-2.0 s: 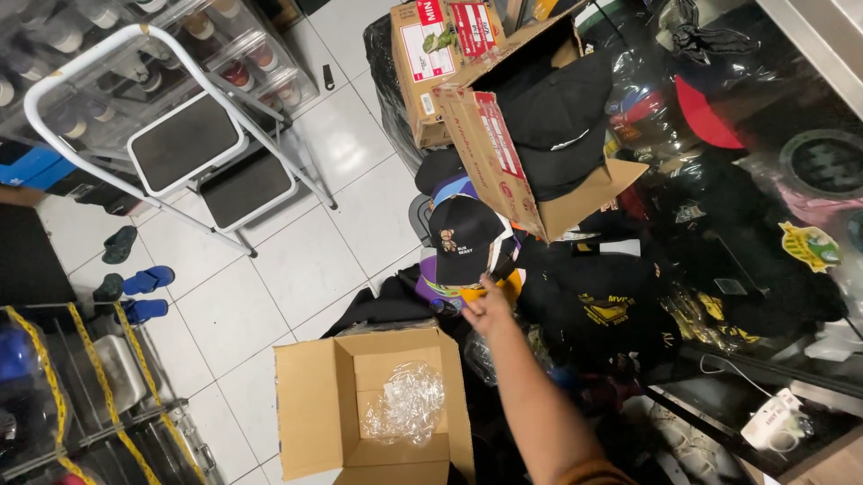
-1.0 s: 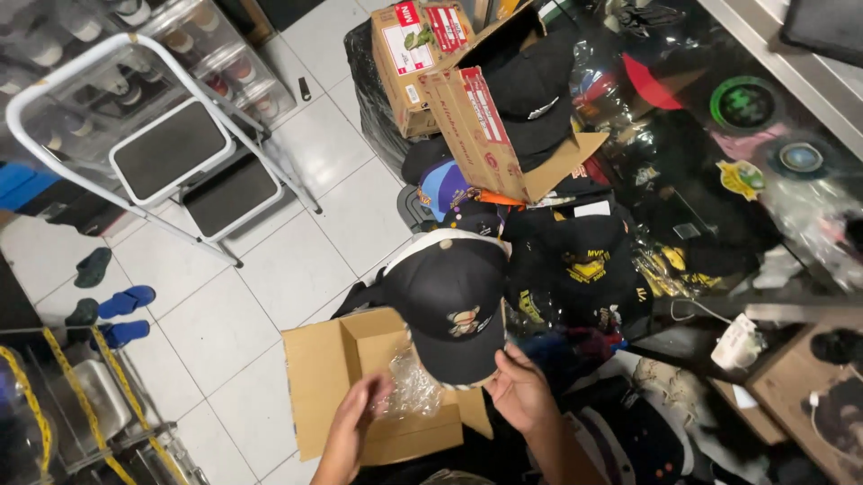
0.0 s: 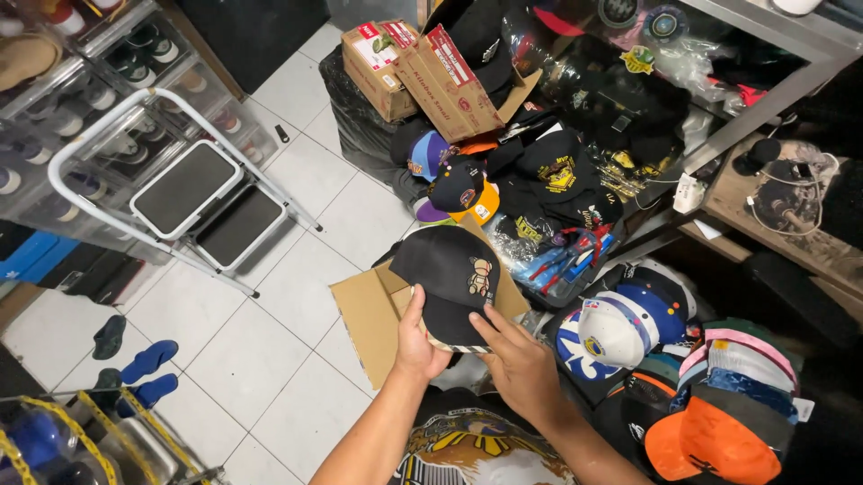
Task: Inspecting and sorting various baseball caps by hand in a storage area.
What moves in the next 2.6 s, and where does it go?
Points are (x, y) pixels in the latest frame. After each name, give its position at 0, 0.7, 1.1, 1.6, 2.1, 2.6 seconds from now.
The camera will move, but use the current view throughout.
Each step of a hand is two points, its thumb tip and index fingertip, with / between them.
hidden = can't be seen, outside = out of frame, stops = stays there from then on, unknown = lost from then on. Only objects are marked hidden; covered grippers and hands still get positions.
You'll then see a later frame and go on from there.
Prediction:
black cap with teddy bear logo: (449, 283) (447, 305) (604, 253) (447, 301) (569, 331) (701, 478)
white NY cap: (411, 232) (394, 270) (410, 303) (480, 290) (546, 278) hidden
left hand: (415, 288)/(450, 276) (382, 308)/(438, 282) (345, 316)/(386, 287) (402, 301)/(438, 297) (533, 309)/(557, 329) (440, 361)/(437, 367)
right hand: (485, 357)/(474, 318) (498, 370)/(482, 336) (645, 291)/(632, 278) (484, 384)/(469, 348) (580, 395)/(572, 381) outside

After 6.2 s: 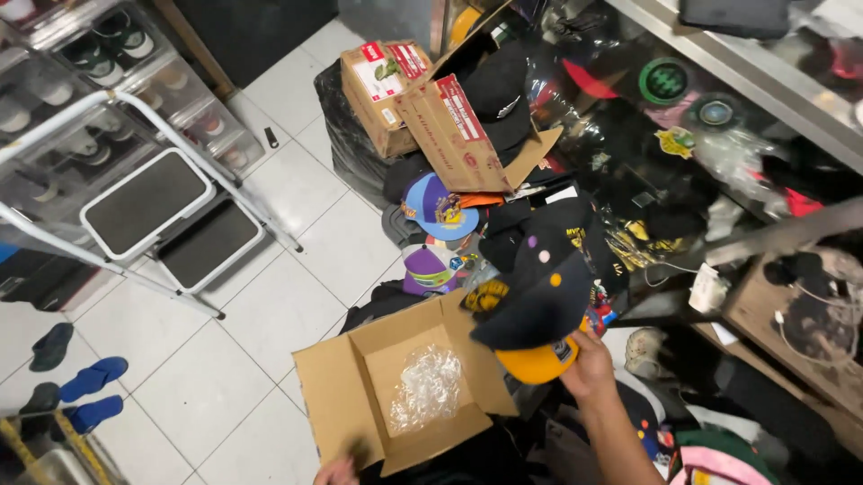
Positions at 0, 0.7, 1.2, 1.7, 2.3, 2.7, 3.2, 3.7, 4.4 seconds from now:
navy cap with yellow brim: (537, 321) (415, 418) (603, 384) (453, 411) (650, 479) (500, 455) outside outside outside
black cap with pink brim: (523, 290) (326, 386) (372, 422) (379, 406) (623, 439) (456, 432) outside outside outside
black cap with purple brim and gold lettering: (492, 294) (302, 386) (299, 371) (344, 417) (368, 425) (400, 450) outside outside outside
left hand: (351, 453)/(340, 458) (295, 425)/(341, 413) (280, 426)/(330, 406) (316, 439)/(376, 418) (276, 430)/(320, 420) (345, 466)/(412, 464) outside outside outside/(483, 460)
right hand: (572, 335)/(571, 326) outside/(469, 454) (633, 479)/(597, 447) (506, 470)/(491, 439) outside/(579, 442) (528, 480)/(492, 458) outside/(524, 452) outside outside

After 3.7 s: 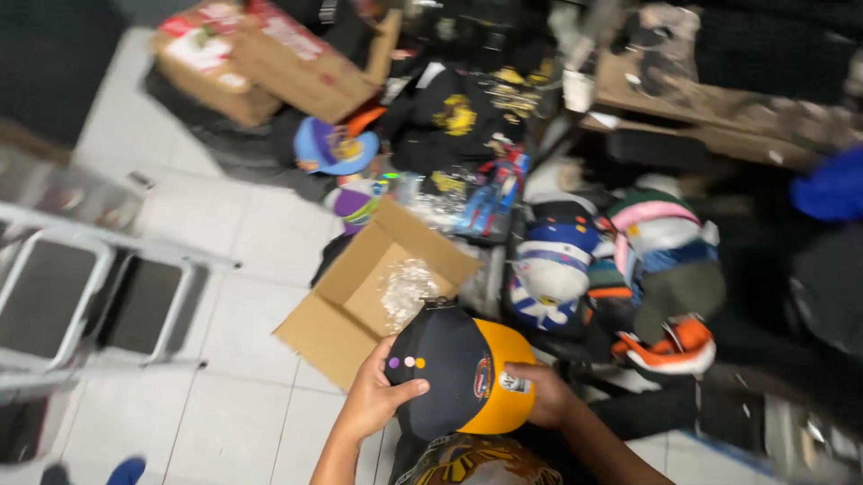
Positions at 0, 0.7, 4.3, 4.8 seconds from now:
navy cap with yellow brim: (468, 376) (649, 310) hidden hidden
black cap with pink brim: (409, 353) (625, 269) hidden hidden
black cap with purple brim and gold lettering: (395, 364) (599, 270) hidden hidden
black cap with gold NY logo: hidden (544, 119) (486, 42) (475, 93)
left hand: (425, 390)/(415, 338) (450, 342)/(438, 322) unknown
right hand: (510, 371)/(488, 367) (683, 341)/(672, 328) (466, 150)/(480, 148) (483, 150)/(497, 154)

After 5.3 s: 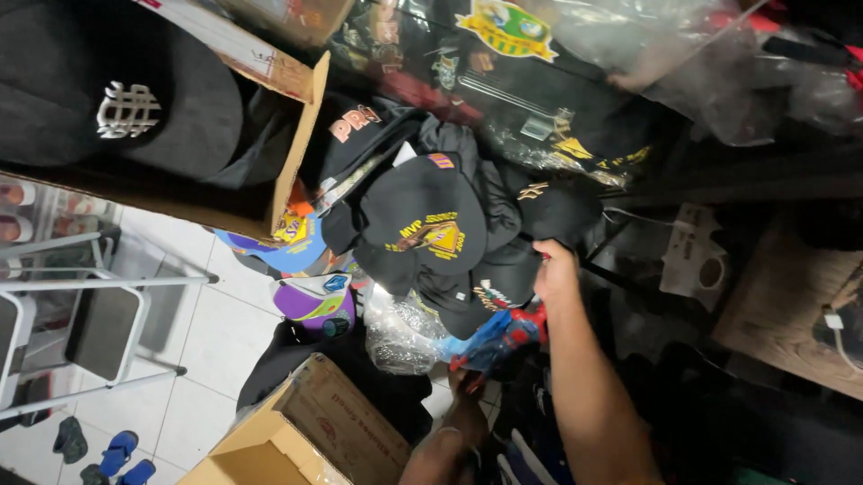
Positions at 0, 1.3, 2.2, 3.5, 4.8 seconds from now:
black cap with gold NY logo: (553, 209) (566, 279) outside outside outside
black cap with white script lettering: (496, 287) outside outside outside outside
left hand: (473, 449)/(480, 425) outside outside outside outside
right hand: (538, 244)/(543, 230) (599, 342)/(598, 327) outside (350, 450)/(349, 403) outside

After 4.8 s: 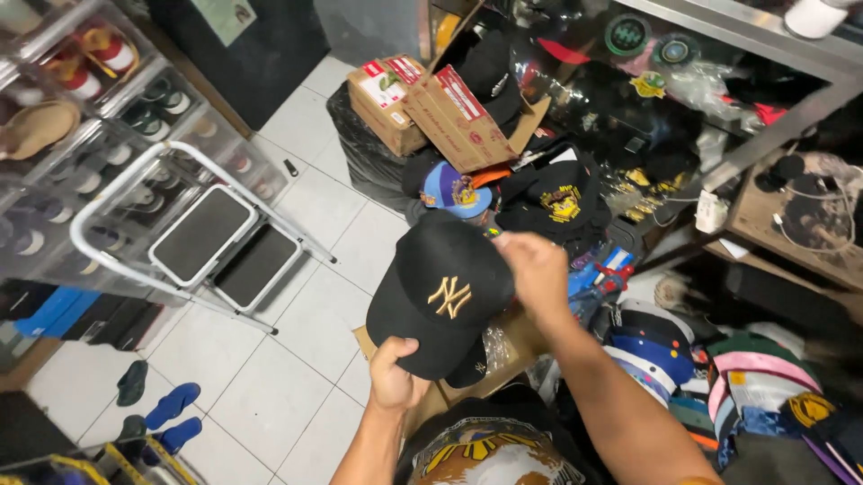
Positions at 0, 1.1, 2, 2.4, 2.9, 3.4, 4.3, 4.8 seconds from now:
black cap with gold NY logo: (438, 294) (403, 284) (432, 296) (425, 305) (398, 327) (404, 318) (401, 316) (410, 320)
left hand: (411, 344)/(430, 303) (441, 319)/(430, 294) (434, 347)/(421, 309) (427, 369)/(427, 347) (404, 346)/(404, 324) (420, 352)/(413, 324) (427, 351)/(421, 324) (437, 353)/(433, 333)
right hand: (506, 252)/(504, 232) (436, 294)/(444, 251) (421, 389)/(406, 311) (437, 388)/(414, 314) (476, 383)/(478, 312) (478, 403)/(464, 313) (471, 305)/(463, 283) (481, 301)/(468, 283)

